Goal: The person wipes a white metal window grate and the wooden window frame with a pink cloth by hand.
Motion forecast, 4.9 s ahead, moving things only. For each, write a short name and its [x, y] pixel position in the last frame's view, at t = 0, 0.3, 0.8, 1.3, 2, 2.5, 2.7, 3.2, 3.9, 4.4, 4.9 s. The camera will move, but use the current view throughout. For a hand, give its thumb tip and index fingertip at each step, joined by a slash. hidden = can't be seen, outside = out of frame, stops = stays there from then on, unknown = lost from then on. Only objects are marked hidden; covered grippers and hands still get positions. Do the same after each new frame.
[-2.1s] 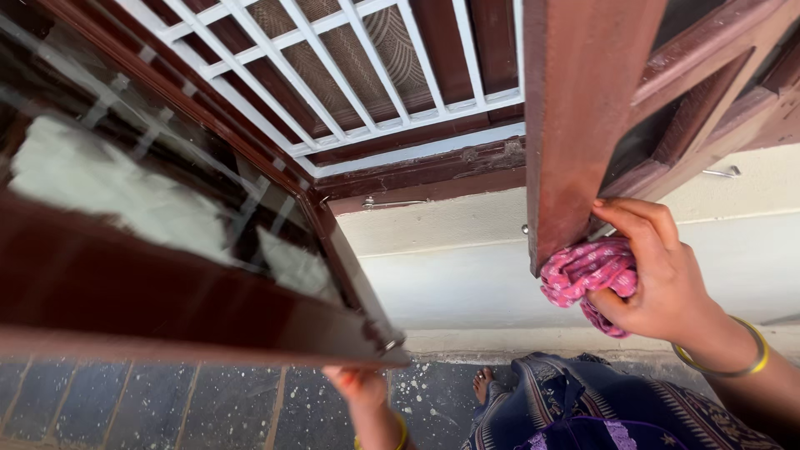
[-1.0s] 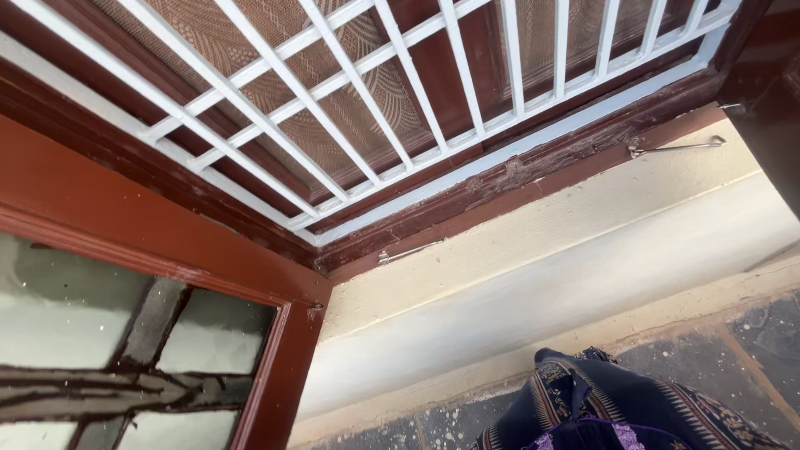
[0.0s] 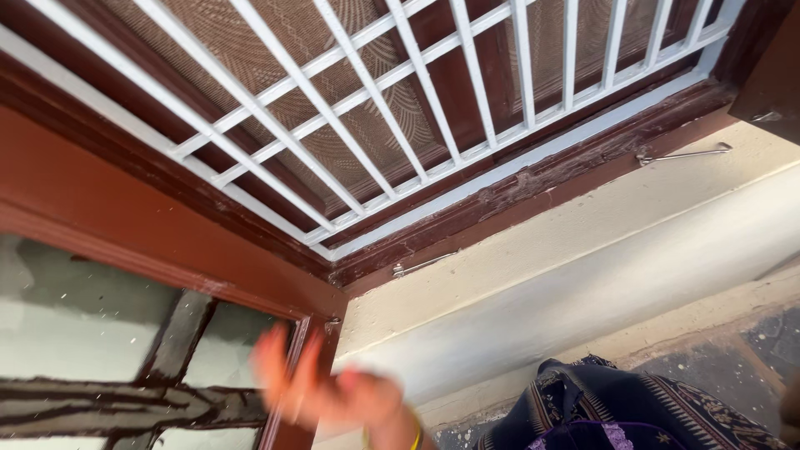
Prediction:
pink patterned cloth: hidden [477, 114] [474, 152] [469, 155] [457, 118] [449, 101] [448, 117] [446, 84] [451, 76] [445, 142] [429, 142]
left hand: [343, 367]/[307, 317] [346, 169]/[291, 166] [330, 177]/[316, 186] [329, 178]/[323, 175] [343, 180]/[321, 175] [339, 185]/[312, 175] [340, 184]/[313, 175] [342, 180]/[316, 171] stops
right hand: [671, 160]/[678, 124] [499, 110]/[495, 82] [474, 147]/[489, 129] [468, 149]/[488, 139] [458, 113]/[475, 99] [455, 100]/[472, 85] [441, 134]/[442, 109] [446, 94]/[464, 71] [449, 88]/[466, 72] [440, 166]/[439, 155] [423, 147]/[430, 142]

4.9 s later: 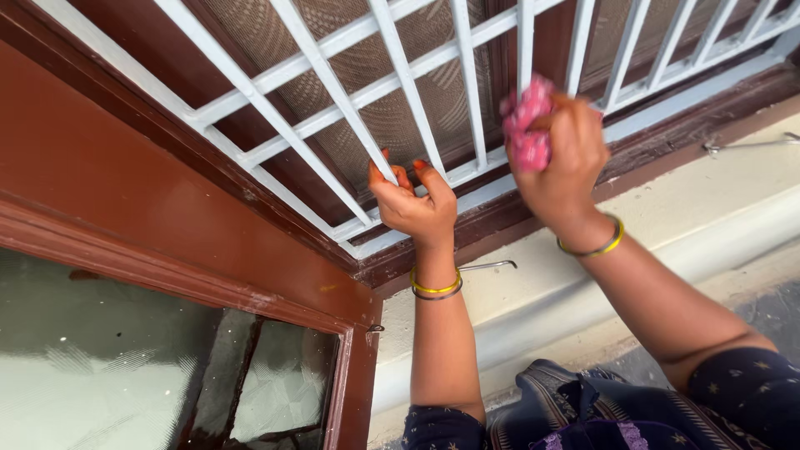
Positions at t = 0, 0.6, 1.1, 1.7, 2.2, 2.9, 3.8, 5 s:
pink patterned cloth: [529, 122] [531, 116] [520, 98] [518, 79] [527, 107] [534, 169] [480, 163] [485, 172]
left hand: [413, 164]/[384, 153] [416, 167]/[383, 156] [410, 166]/[382, 156] [412, 181]/[385, 154] [421, 159]/[389, 152] [417, 164]/[385, 154] [411, 178]/[382, 152] [394, 203]/[389, 153]
right hand: [516, 128]/[534, 122] [513, 121]/[549, 106] [521, 101]/[542, 84] [517, 75]/[539, 62] [520, 109]/[539, 96] [524, 172]/[549, 156] [472, 163]/[487, 151] [478, 170]/[495, 159]

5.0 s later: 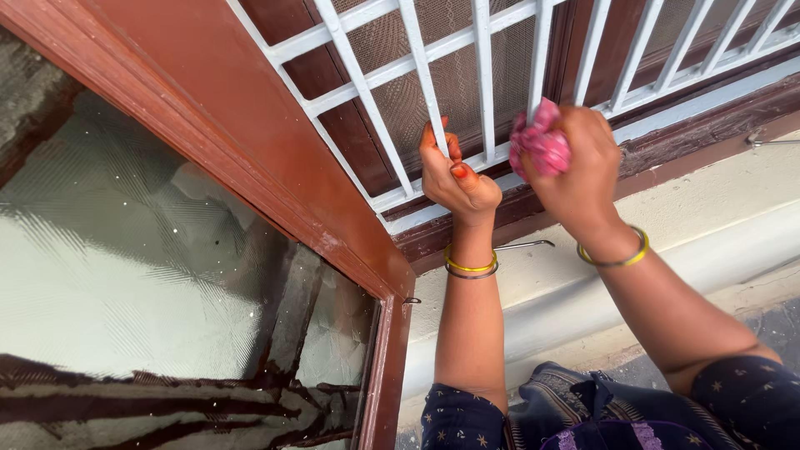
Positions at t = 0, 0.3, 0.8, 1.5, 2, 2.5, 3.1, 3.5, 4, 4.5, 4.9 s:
pink patterned cloth: [538, 143] [502, 147] [496, 131] [497, 150] [535, 102] [541, 139] [621, 13] [583, 102] [595, 130] [655, 15] [633, 83]
left hand: [452, 163]/[442, 118] [485, 180]/[424, 116] [486, 181]/[425, 117] [491, 183]/[425, 112] [471, 139]/[415, 114] [479, 136]/[424, 113] [473, 138]/[423, 114] [471, 138]/[424, 114] [477, 124]/[420, 118] [478, 128]/[414, 128] [475, 127]/[414, 129]
right hand: [529, 142]/[551, 129] [484, 148]/[508, 136] [485, 129]/[509, 120] [494, 155]/[510, 143] [527, 106]/[555, 78] [543, 143]/[564, 127] [607, 20]/outside [572, 112]/[599, 91] [587, 147]/[610, 132] [651, 9]/outside [621, 77]/[663, 51]

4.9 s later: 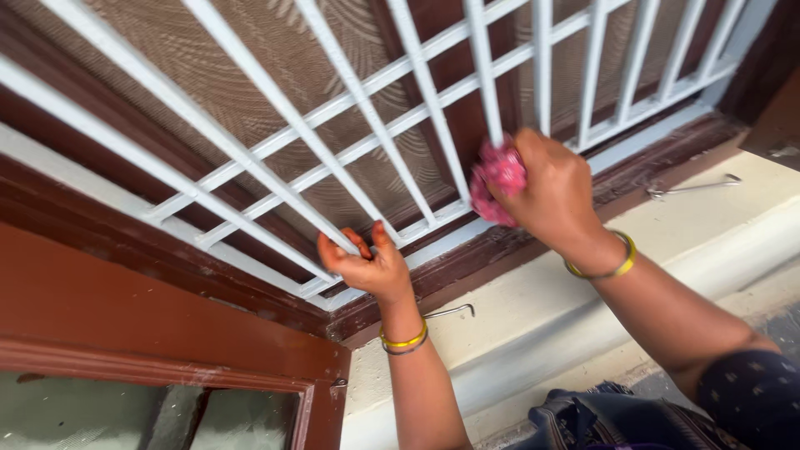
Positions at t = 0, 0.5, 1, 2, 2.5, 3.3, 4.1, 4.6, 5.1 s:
pink patterned cloth: [498, 179] [517, 204] [549, 107] [539, 152] [537, 164] [564, 164] [559, 150] [554, 162] [550, 127]
left hand: [380, 220]/[324, 227] [376, 222]/[330, 240] [366, 228]/[328, 238] [369, 226]/[330, 231] [361, 228]/[323, 235] [512, 137]/[490, 119] [504, 138]/[514, 144] stops
right hand: [489, 172]/[512, 154] [509, 204]/[527, 179] [539, 106]/[566, 67] [537, 143]/[555, 133] [539, 155]/[558, 149] [553, 164]/[576, 151] [557, 148]/[573, 130] [554, 161]/[568, 143] [538, 127]/[567, 114]

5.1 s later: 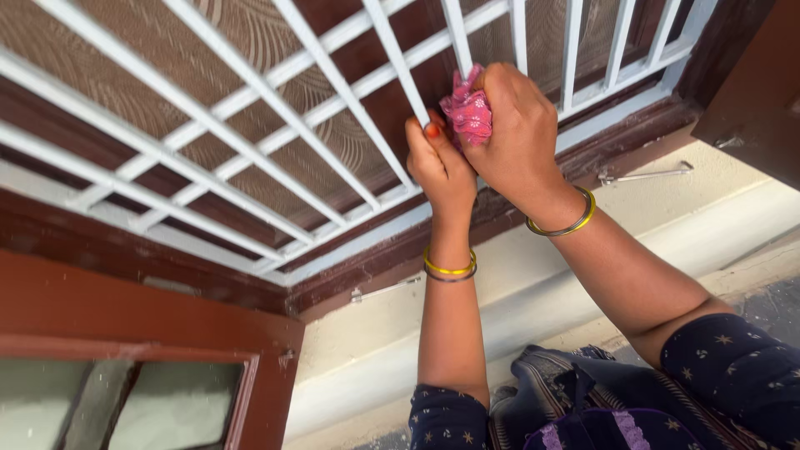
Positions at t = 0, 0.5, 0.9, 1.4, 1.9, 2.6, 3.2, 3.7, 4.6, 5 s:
pink patterned cloth: [468, 110] [454, 85] [475, 148] [479, 151] [515, 99] [527, 75] [589, 95] [571, 76] [575, 81] [564, 114]
left hand: [427, 123]/[441, 124] [422, 125]/[434, 130] [423, 124]/[434, 126] [431, 127]/[447, 130] [433, 120]/[446, 125] [441, 118]/[453, 123] [446, 115]/[457, 122] [443, 122]/[454, 126] stops
right hand: [458, 110]/[482, 97] [441, 84]/[471, 61] [470, 146]/[483, 139] [470, 140]/[490, 132] [504, 90]/[540, 52] [513, 71]/[555, 41] [571, 96]/[603, 81] [564, 61]/[596, 56] [564, 75]/[599, 54] [555, 103]/[588, 80]

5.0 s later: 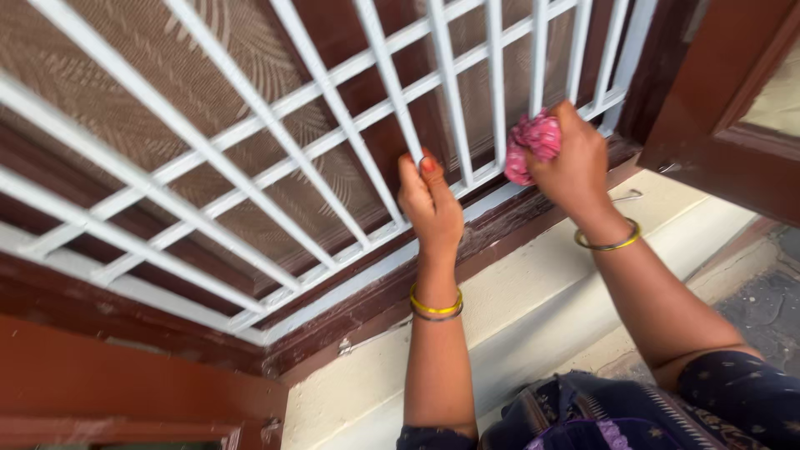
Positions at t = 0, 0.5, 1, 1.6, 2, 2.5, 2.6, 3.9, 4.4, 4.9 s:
pink patterned cloth: [532, 145] [537, 148] [569, 101] [569, 95] [569, 117] [577, 44] [569, 93] [590, 79] [610, 52] [621, 22]
right hand: [522, 136]/[550, 115] [528, 146]/[555, 126] [562, 93]/[589, 80] [566, 94]/[592, 83] [569, 113]/[584, 102] [582, 55]/[596, 27] [575, 91]/[588, 76] [555, 102]/[593, 78] [602, 74]/[625, 43] [605, 14]/outside

